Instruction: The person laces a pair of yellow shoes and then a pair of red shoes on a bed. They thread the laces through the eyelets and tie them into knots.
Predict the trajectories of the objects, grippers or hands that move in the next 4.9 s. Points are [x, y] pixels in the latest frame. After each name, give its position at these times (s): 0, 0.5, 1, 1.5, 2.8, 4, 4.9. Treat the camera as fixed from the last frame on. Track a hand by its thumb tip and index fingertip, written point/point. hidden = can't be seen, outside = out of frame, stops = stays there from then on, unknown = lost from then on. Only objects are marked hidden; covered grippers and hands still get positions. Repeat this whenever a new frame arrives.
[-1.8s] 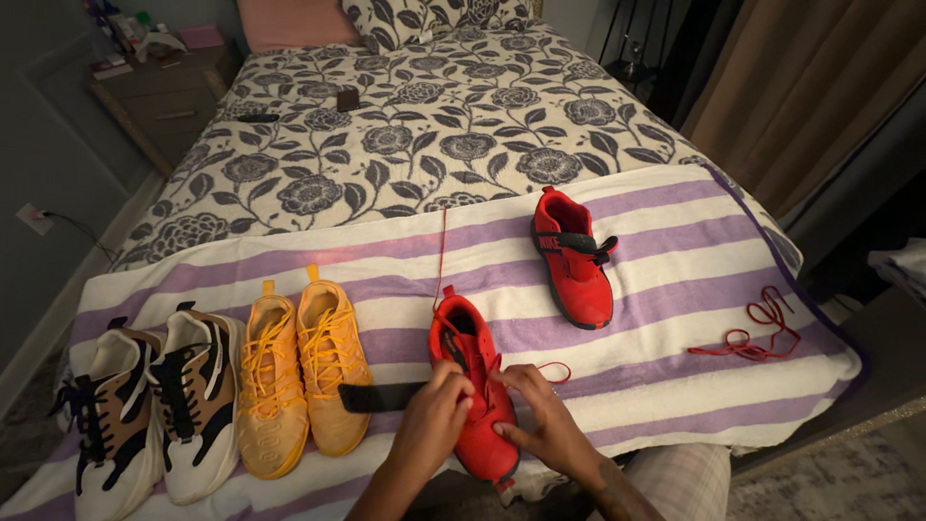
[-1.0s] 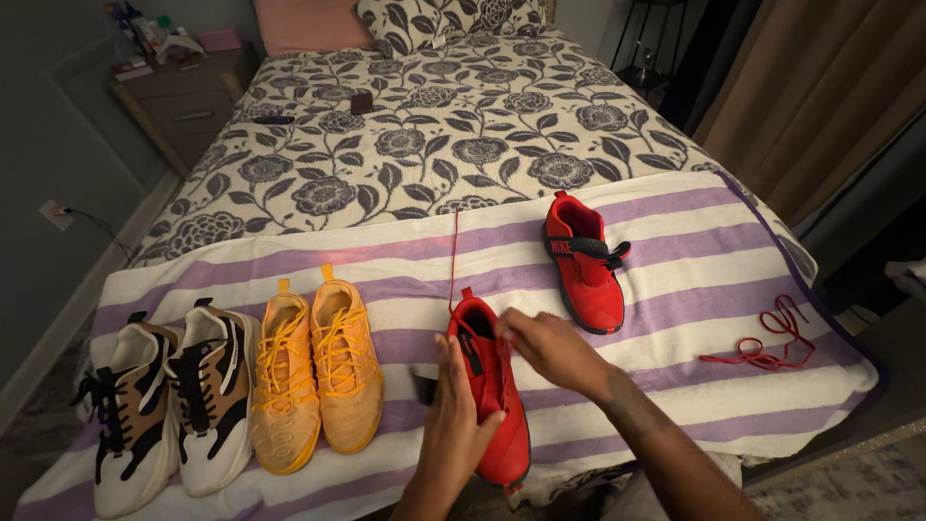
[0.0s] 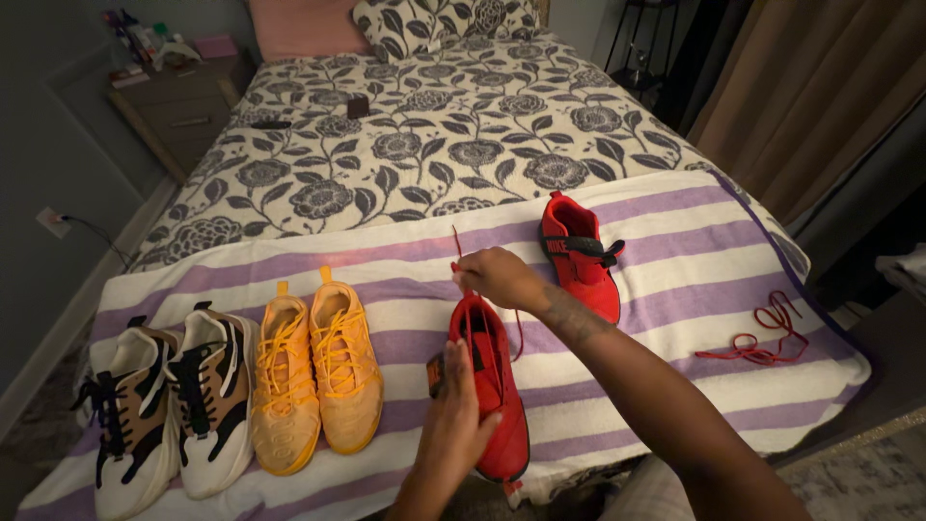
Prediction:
red shoelace: [472, 301] [475, 292] [483, 253] [479, 201] [514, 219] [486, 232] [486, 321]
left hand: [500, 414]/[455, 344] [472, 341]/[465, 312] [482, 262]/[487, 264] [478, 68]/[501, 88] [519, 81]/[501, 131] [516, 29]/[534, 66] [463, 301]/[470, 315]
right hand: [456, 280]/[466, 283] [469, 279]/[471, 284] [475, 184]/[473, 199] [480, 37]/[478, 56] [517, 50]/outside [494, 414]/[490, 395] [494, 429]/[496, 423]

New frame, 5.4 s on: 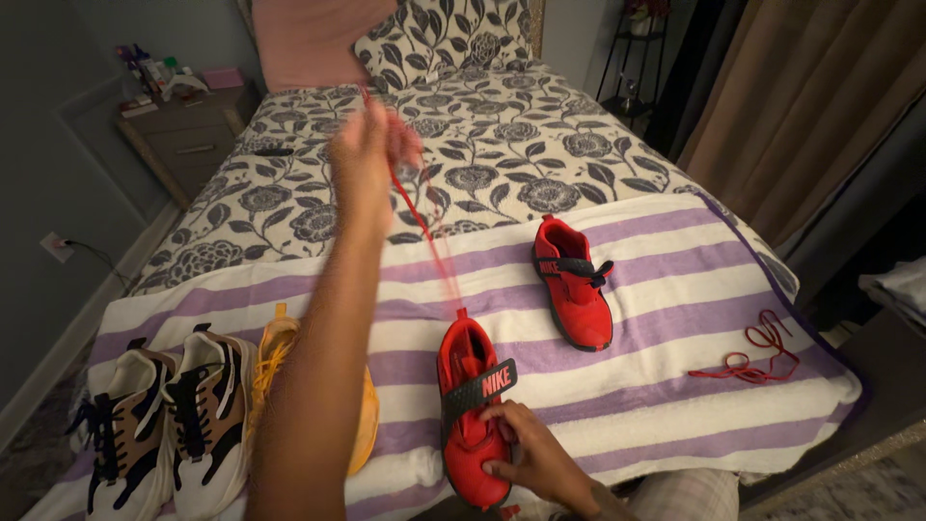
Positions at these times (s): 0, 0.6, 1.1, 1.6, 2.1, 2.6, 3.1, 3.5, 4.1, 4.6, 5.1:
red Nike shoe with black strap: [473, 411] [472, 406] [472, 392] [470, 397] [470, 413] stops
red shoelace: [431, 246] [430, 214] [470, 204] [475, 217] [476, 227] [474, 241] [468, 322] [469, 325] [467, 328] [445, 334] [428, 338]
left hand: [380, 104]/[404, 130] [407, 2]/[427, 26] outside/[500, 13] outside/[496, 10] outside outside/[475, 23] [465, 310]/[462, 325] [411, 380]/[412, 419] [459, 365]/[457, 355] [445, 359]/[461, 363] [454, 351]/[467, 346]
right hand: [487, 471]/[484, 423] [485, 468]/[484, 431] [478, 395]/[465, 403] [477, 422]/[474, 406] [502, 378]/[498, 350] [464, 367]/[457, 370] [468, 320]/[466, 340] [467, 320]/[471, 344] [463, 317]/[463, 340] [417, 295]/[420, 306] [453, 310]/[438, 316]

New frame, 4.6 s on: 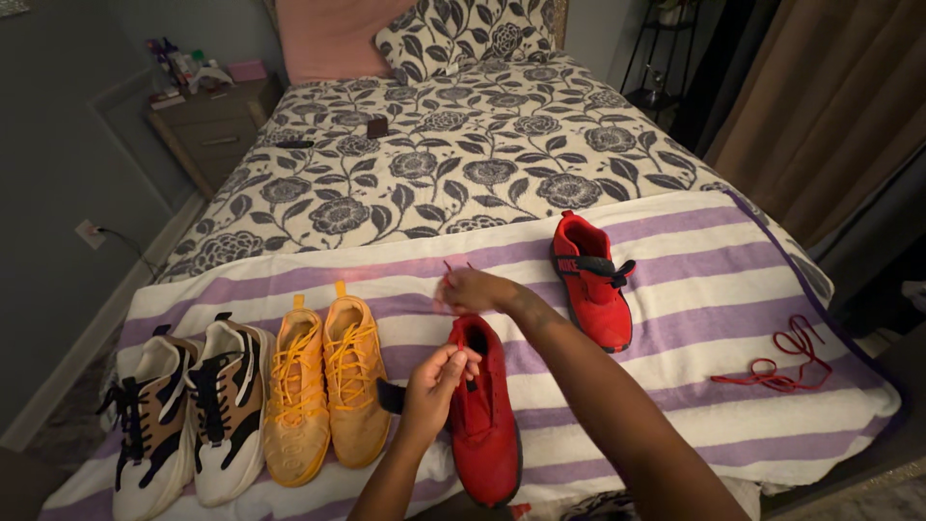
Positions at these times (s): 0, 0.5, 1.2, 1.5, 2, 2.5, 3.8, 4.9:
red shoelace: [460, 330] [443, 333] [445, 339] [436, 337] [449, 342] [450, 346] stops
left hand: [460, 355]/[476, 359] [469, 348]/[482, 342] [393, 353]/[394, 357] [460, 363]/[459, 338] [480, 379]/[481, 377] [490, 406]/[483, 406] [505, 417]/[505, 417] [494, 421]/[490, 422]
right hand: [433, 290]/[436, 301] [469, 306]/[454, 312] [613, 302]/[606, 313] [499, 374]/[498, 369] [494, 369]/[490, 355] [503, 383]/[511, 373] [516, 408]/[512, 417] [510, 403]/[512, 418]

